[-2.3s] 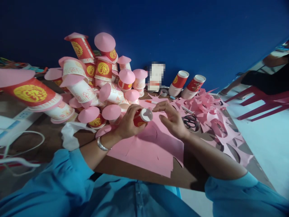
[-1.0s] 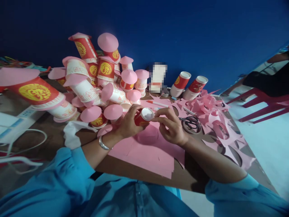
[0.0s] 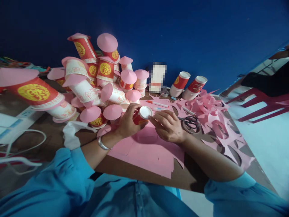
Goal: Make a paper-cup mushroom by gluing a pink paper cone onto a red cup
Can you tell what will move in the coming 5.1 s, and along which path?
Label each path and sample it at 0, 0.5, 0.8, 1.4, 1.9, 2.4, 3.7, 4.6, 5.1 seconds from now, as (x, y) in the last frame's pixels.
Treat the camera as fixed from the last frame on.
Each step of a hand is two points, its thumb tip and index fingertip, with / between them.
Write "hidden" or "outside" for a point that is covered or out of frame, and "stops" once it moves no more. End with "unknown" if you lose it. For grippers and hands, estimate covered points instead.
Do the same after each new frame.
red paper cup with gold emblem: (142, 116) (142, 115) (143, 116) (152, 126) (154, 129) stops
pink paper cone: (105, 130) (105, 130) (105, 130) (105, 130) (105, 130) (105, 130) (108, 136) (154, 104) (151, 112)
left hand: (148, 121)/(142, 108) (149, 121)/(142, 108) (149, 122)/(143, 110) (149, 136)/(156, 118) (139, 128)/(146, 117) (141, 125)/(143, 126) (95, 140)/(103, 132) (142, 100)/(146, 92) (152, 111)/(152, 110)
right hand: (155, 122)/(148, 123) (153, 127)/(146, 128) (156, 122)/(152, 121) (164, 106)/(162, 104) (161, 110)/(160, 105) (158, 110)/(158, 109) (164, 105)/(162, 101) (167, 103)/(165, 90) (160, 108)/(160, 96)

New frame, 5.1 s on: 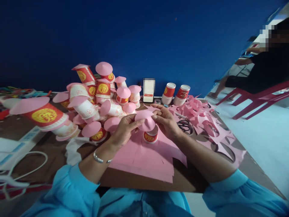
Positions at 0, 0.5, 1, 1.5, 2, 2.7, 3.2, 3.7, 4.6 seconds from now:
pink paper cone: (145, 120) (144, 122) (149, 124) (151, 128) (151, 130) stops
left hand: (145, 119)/(146, 119) (146, 124)/(147, 121) (146, 122)/(139, 126) (149, 125)/(140, 130) (149, 128)/(142, 130) (149, 130)/(145, 130) (149, 132)/(143, 132) stops
right hand: (152, 116)/(151, 106) (151, 117)/(150, 108) (157, 120)/(155, 114) (158, 124)/(157, 120) (157, 128)/(156, 122) (157, 131)/(156, 122) stops

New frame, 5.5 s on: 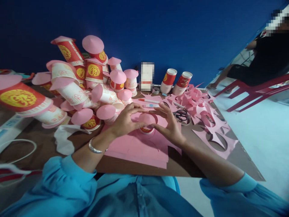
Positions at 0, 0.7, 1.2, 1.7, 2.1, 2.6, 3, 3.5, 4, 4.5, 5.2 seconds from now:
left hand: (149, 124)/(147, 111) (149, 126)/(148, 113) (149, 126)/(147, 114) (149, 128)/(146, 118) (146, 125)/(145, 116) (142, 116)/(140, 107) (144, 116)/(142, 112) (147, 123)/(142, 105) (148, 125)/(143, 106) (148, 124)/(144, 107) (146, 122)/(142, 106)
right hand: (150, 126)/(158, 104) (149, 126)/(157, 104) (151, 124)/(158, 105) (153, 128)/(158, 111) (154, 125)/(158, 107) (156, 116)/(159, 103) (154, 116)/(154, 109) (149, 128)/(155, 104) (154, 123)/(158, 103) (150, 125)/(157, 104) (153, 124)/(157, 107)

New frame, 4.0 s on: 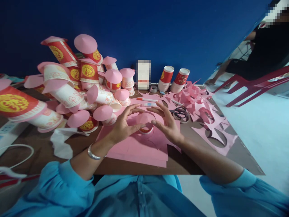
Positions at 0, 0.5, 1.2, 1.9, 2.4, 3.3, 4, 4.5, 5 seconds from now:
left hand: (146, 124)/(140, 106) (146, 124)/(141, 106) (144, 122)/(139, 106) (141, 114)/(139, 111) (142, 112)/(140, 110) (135, 108)/(135, 108) (150, 132)/(150, 113) (147, 126)/(148, 113) (149, 132)/(151, 115)
right hand: (152, 122)/(155, 102) (148, 125)/(154, 103) (151, 123)/(154, 106) (153, 114)/(154, 105) (150, 112)/(151, 105) (151, 136)/(149, 102) (142, 138)/(144, 107) unknown

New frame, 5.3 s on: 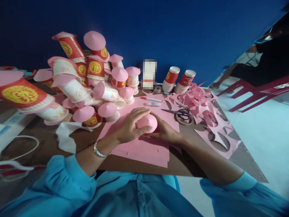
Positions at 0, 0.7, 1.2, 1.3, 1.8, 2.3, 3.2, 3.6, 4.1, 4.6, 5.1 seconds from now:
left hand: (151, 129)/(153, 111) (152, 135)/(148, 104) (151, 133)/(149, 107) (151, 133)/(149, 108) (148, 127)/(151, 109) (147, 126)/(151, 108) (147, 125)/(152, 109) (147, 125)/(152, 110) (147, 126)/(153, 109) (148, 128)/(153, 107) (146, 126)/(152, 107)
right hand: (144, 137)/(146, 109) (149, 139)/(151, 108) (146, 140)/(148, 111) (146, 140)/(148, 111) (146, 139)/(147, 111) (146, 138)/(150, 109) (148, 136)/(150, 106) (148, 130)/(148, 107) (151, 126)/(149, 106) (148, 139)/(151, 105) (154, 131)/(154, 101)

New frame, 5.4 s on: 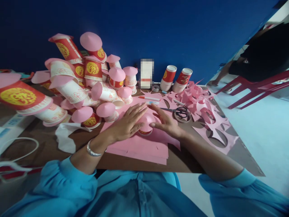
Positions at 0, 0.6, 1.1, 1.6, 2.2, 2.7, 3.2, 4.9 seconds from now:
left hand: (144, 125)/(151, 107) (142, 121)/(150, 107) (141, 122)/(149, 107) (142, 123)/(149, 107) (144, 126)/(150, 107) (145, 127)/(151, 108) (145, 126)/(151, 108) (139, 135)/(146, 120)
right hand: (150, 125)/(151, 101) (151, 119)/(150, 102) (151, 130)/(151, 104) (143, 137)/(150, 108) (148, 127)/(150, 105) (151, 123)/(150, 104) (146, 128)/(149, 104) (156, 118)/(149, 117)

